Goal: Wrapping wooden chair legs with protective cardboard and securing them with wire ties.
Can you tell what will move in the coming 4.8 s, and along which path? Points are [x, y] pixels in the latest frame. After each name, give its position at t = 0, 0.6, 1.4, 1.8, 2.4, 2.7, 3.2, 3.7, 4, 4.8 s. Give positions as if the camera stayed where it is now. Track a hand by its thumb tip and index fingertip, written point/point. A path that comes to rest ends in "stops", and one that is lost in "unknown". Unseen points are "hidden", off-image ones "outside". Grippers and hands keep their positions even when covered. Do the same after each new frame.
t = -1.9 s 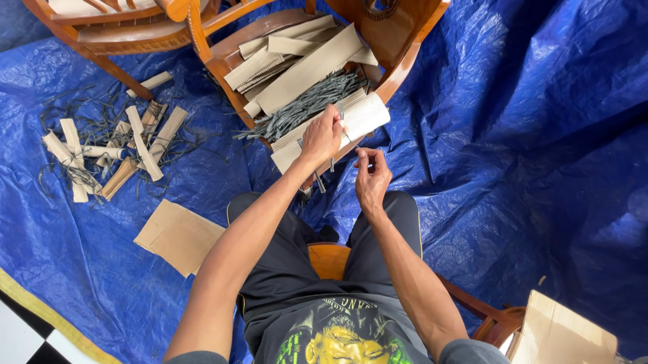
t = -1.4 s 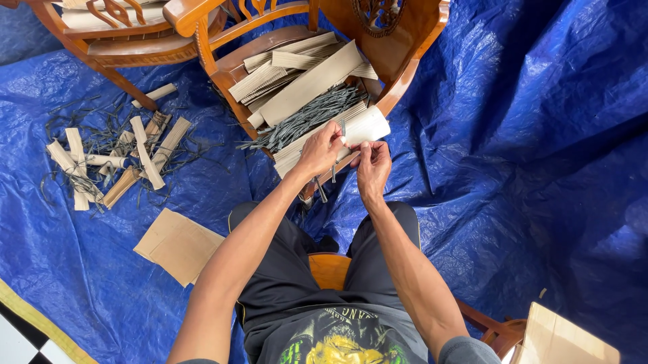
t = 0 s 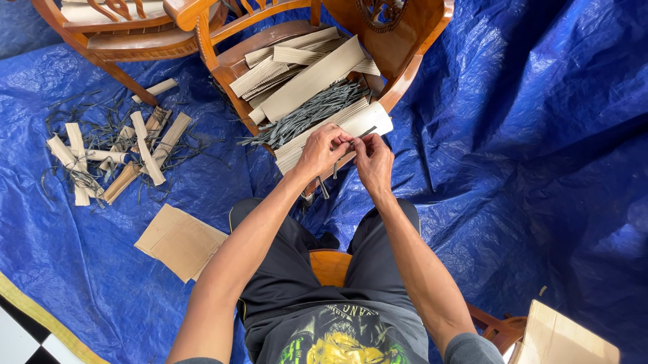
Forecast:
left hand: [349, 145]/[349, 140] [352, 147]/[346, 145] [353, 146]/[348, 142] [351, 143]/[345, 127] [351, 144]/[349, 139] [352, 139]/[345, 138] [346, 136]/[340, 134] [353, 146]/[347, 144] [351, 143]/[350, 132] [347, 141]/[345, 138]

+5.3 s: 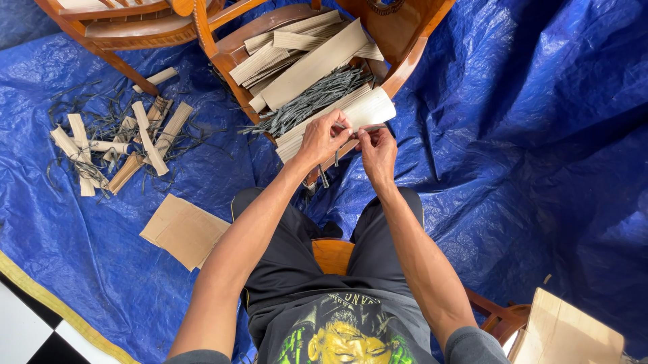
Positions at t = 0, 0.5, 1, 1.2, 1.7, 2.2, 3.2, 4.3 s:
right hand: [362, 128]/[361, 131] [362, 128]/[364, 131] [358, 135]/[358, 136] [358, 135]/[356, 138] [359, 135]/[358, 138] [361, 127]/[359, 131] [369, 130]/[368, 136] [361, 67]/[365, 72]

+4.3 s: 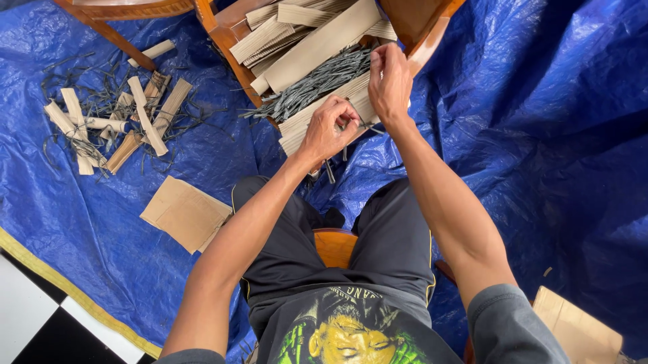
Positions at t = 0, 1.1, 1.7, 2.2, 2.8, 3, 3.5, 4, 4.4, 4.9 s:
dark grey tie strip: [364, 124] [353, 140] stops
dark grey tie strip: hidden hidden outside [446, 68] [377, 147] [376, 136] [378, 151] [374, 144] [373, 161] [374, 156]
pale cardboard wrap: [349, 118] [349, 118] [349, 118] [349, 118] [339, 135] [340, 133] [343, 134] [348, 139] [341, 144] [342, 144]
left hand: [357, 122]/[354, 120] [340, 72]/[344, 63] [353, 24]/[351, 21] [373, 80]/[372, 68] [374, 134]/[360, 108] [374, 133]/[360, 109] [384, 117]/[360, 106] [378, 94]/[368, 117] [357, 109]/[364, 112] [358, 114]/[359, 118]
right hand: [375, 54]/[379, 59] [366, 62]/[367, 65] [374, 62]/[380, 48] [424, 105]/[412, 105] [384, 152]/[380, 152] [374, 133]/[372, 130] [377, 130]/[370, 131] [369, 129]/[364, 128] stops

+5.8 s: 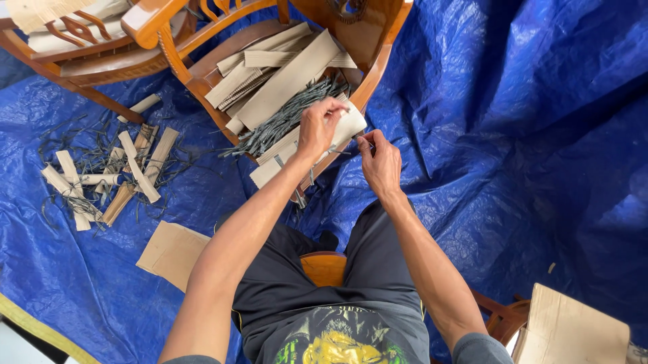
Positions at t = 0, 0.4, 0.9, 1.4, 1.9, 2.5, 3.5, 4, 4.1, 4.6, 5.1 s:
dark grey tie strip: [356, 133] [352, 121] [357, 120] [356, 113] [361, 136] [363, 124] [357, 127] [359, 132] [359, 134] [367, 131] [352, 140]
left hand: [342, 110]/[344, 106] [343, 120]/[343, 116] [341, 123]/[344, 118] [343, 124]/[344, 120] [358, 132]/[360, 128] [346, 120]/[348, 120] [353, 114]/[342, 114] [352, 115]/[345, 117] [348, 112]/[341, 114] [349, 110]/[348, 111] [343, 105]/[342, 107]
right hand: [360, 137]/[364, 142] [350, 121]/[359, 119] [354, 114]/[359, 114] [356, 116]/[353, 117] [352, 132]/[349, 127] [353, 121]/[349, 123] [352, 128]/[358, 125] [352, 126]/[357, 127] [353, 128]/[357, 132] [371, 129]/[361, 128] [378, 181]/[372, 184]

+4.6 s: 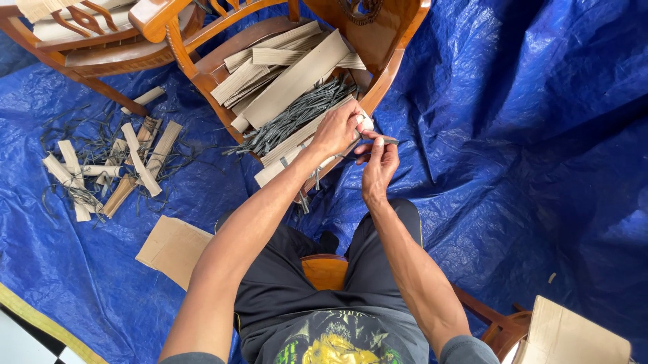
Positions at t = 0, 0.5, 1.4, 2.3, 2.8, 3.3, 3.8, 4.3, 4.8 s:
dark grey tie strip: [375, 139] [359, 146] [367, 138] [367, 143] [361, 138] [357, 132] stops
left hand: [358, 117]/[356, 118] [352, 112]/[350, 114] [358, 121]/[356, 123] [348, 119]/[348, 121] [349, 119]/[348, 122] [354, 132]/[352, 134] [349, 121]/[350, 116] [350, 135]/[355, 130] [355, 135]/[353, 132]
right hand: [379, 138]/[369, 136] [383, 188]/[377, 190] [376, 141]/[366, 140] [361, 145]/[357, 142] [363, 138]/[357, 136] [356, 131]/[356, 132] [359, 132]/[358, 140] [363, 130]/[361, 137] [358, 136]/[363, 137]

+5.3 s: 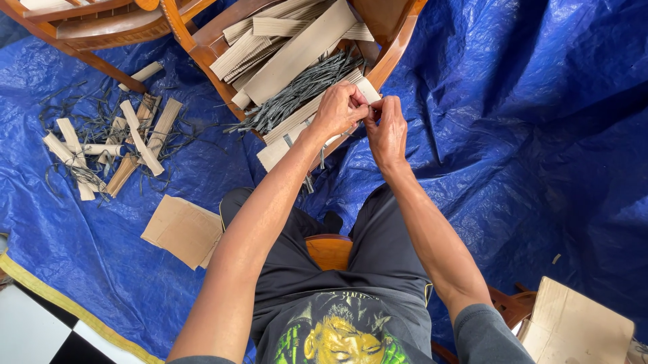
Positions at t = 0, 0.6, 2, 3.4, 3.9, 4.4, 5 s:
left hand: [368, 110]/[361, 109] [364, 104]/[370, 105] [366, 94]/[361, 93] [317, 105]/[317, 105] [318, 109]/[316, 110] [321, 111]/[316, 113] [324, 113]/[317, 116]
right hand: [367, 108]/[377, 109] [371, 110]/[377, 109] [371, 114]/[374, 119] [421, 216]/[422, 219] stops

